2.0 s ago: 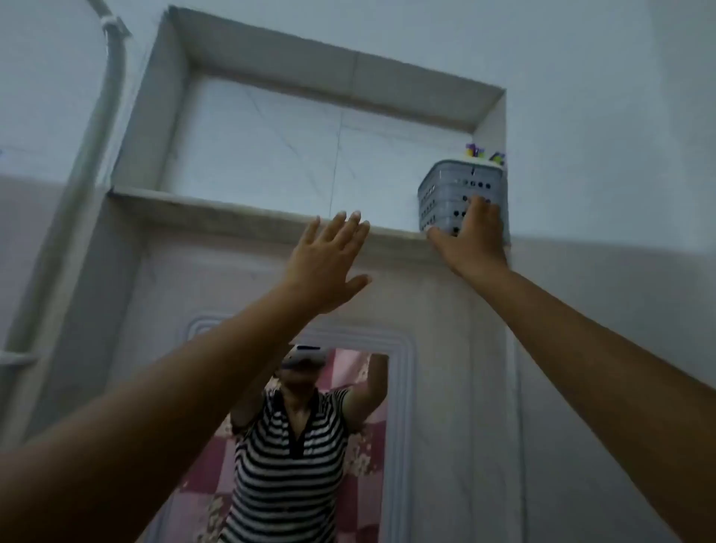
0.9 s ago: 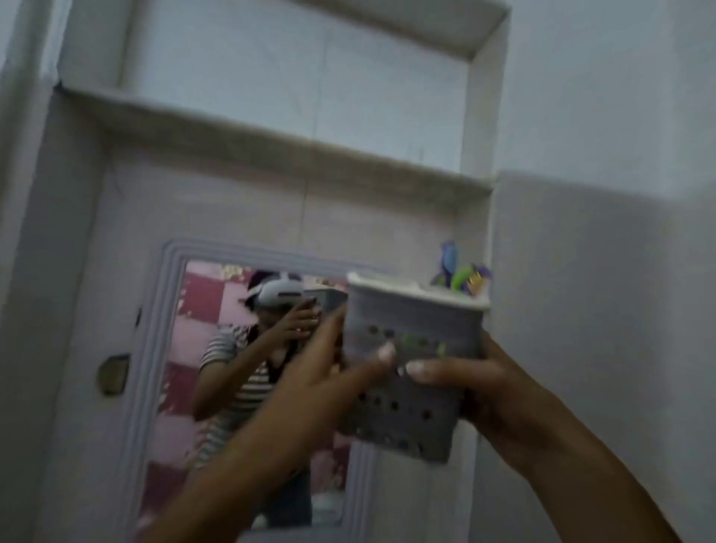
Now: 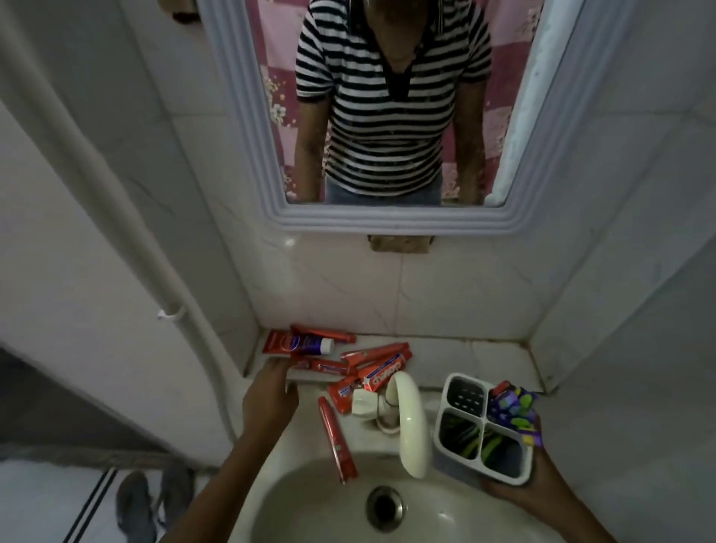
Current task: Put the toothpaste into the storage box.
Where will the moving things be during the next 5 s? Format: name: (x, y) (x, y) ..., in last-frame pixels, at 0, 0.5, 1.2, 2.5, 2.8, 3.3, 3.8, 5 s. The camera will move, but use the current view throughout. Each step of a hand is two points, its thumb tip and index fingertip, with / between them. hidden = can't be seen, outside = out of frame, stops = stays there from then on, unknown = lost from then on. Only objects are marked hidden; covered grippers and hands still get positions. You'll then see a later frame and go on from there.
gray storage box with white divided rim: (483, 437) (489, 423) (494, 423) (483, 423) (486, 425) (489, 433) (502, 431) (502, 431)
red and purple toothpaste tube with white cap: (298, 344) (310, 339) (456, 333) (457, 379) stops
slim red toothpaste tube: (324, 333) (324, 333) hidden (330, 345) (363, 312) (458, 373) hidden hidden
bunch of colorful toothbrushes: (515, 409) (512, 403) (505, 400) (507, 397) (507, 397) (507, 397) (510, 396) (513, 362)
left hand: (293, 390)/(298, 366) (268, 371)/(278, 352) (451, 317)/(457, 305) (308, 351)/(313, 341) (356, 310)/(358, 298) (463, 368)/(473, 352) (449, 384)/(421, 345) (442, 379)/(436, 378)
right hand: (496, 408)/(466, 390) (471, 477)/(489, 415) (471, 473)/(501, 398) (474, 477)/(497, 407) (469, 476)/(500, 401) (472, 473)/(506, 389) (489, 426)/(499, 370) (488, 361)/(506, 348)

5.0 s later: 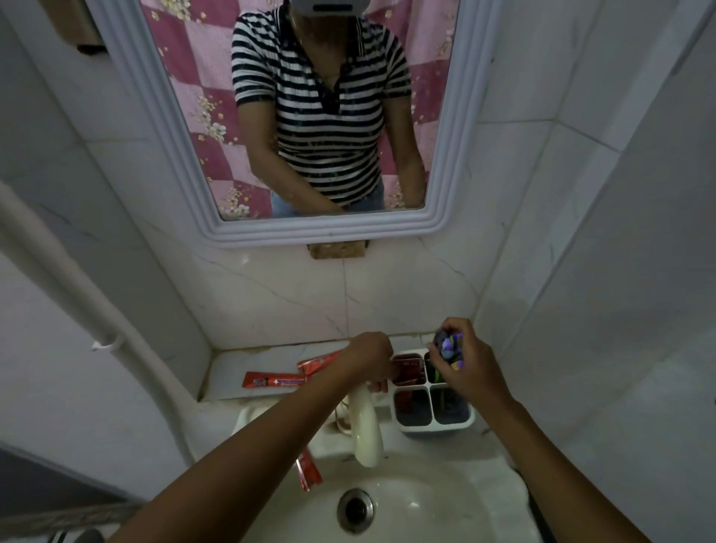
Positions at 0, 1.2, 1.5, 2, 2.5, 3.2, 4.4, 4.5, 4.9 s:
gray storage box with white divided rim: (431, 396) (428, 409) (425, 410) (423, 410) (425, 411) stops
large red Closeup toothpaste tube: (324, 384) (324, 384) (324, 384) (324, 384) (330, 381) (401, 359) (406, 411) stops
red toothpaste tube: (307, 468) (307, 468) (298, 453) (286, 455) (288, 463) (288, 463) (294, 364) (314, 335) (413, 391)
bunch of colorful toothbrushes: (450, 347) (447, 362) stops
left hand: (391, 372)/(386, 373) (305, 360)/(303, 355) (294, 422)/(278, 433) (297, 402)/(281, 403) (304, 386)/(293, 391) (405, 300)/(411, 300) (308, 359)/(285, 364) (316, 337)/(305, 325) (412, 378)/(417, 368)
right hand: (429, 349)/(441, 334) (434, 476)/(449, 382) (422, 455)/(441, 381) (421, 453)/(438, 378) (416, 449)/(441, 377) (418, 453)/(444, 378) (418, 450)/(442, 382) stops

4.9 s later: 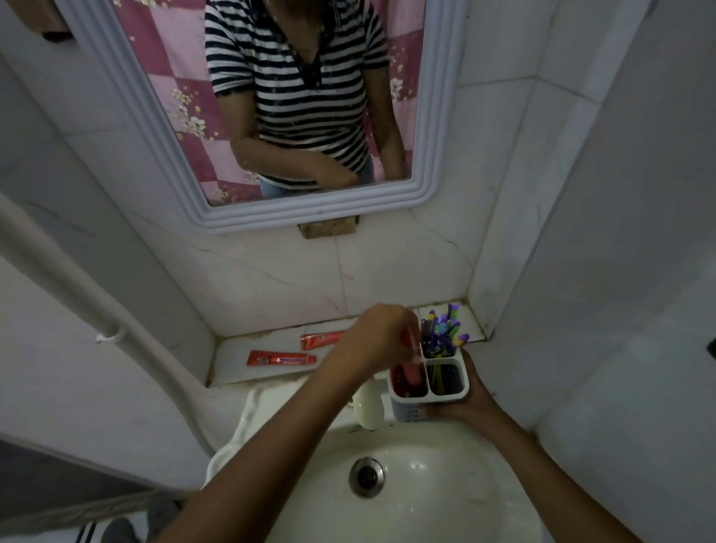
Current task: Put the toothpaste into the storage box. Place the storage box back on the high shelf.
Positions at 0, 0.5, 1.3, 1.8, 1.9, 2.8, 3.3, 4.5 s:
red toothpaste tube: (411, 358) (412, 383) (412, 383) (412, 383) (412, 383) (412, 383) hidden hidden
small red toothpaste tube with blue label: (281, 358) (281, 358) (296, 345) (435, 356) (441, 377) (433, 379) (433, 379) hidden
orange-red toothpaste tube: (324, 339) (324, 339) (324, 339) (324, 339) (324, 339) (377, 287) (443, 378) hidden
left hand: (409, 345)/(413, 336) (370, 324)/(371, 317) (290, 356)/(288, 343) (430, 355)/(435, 336) (442, 366)/(441, 335) (379, 278)/(378, 265) (436, 335)/(422, 323) unknown

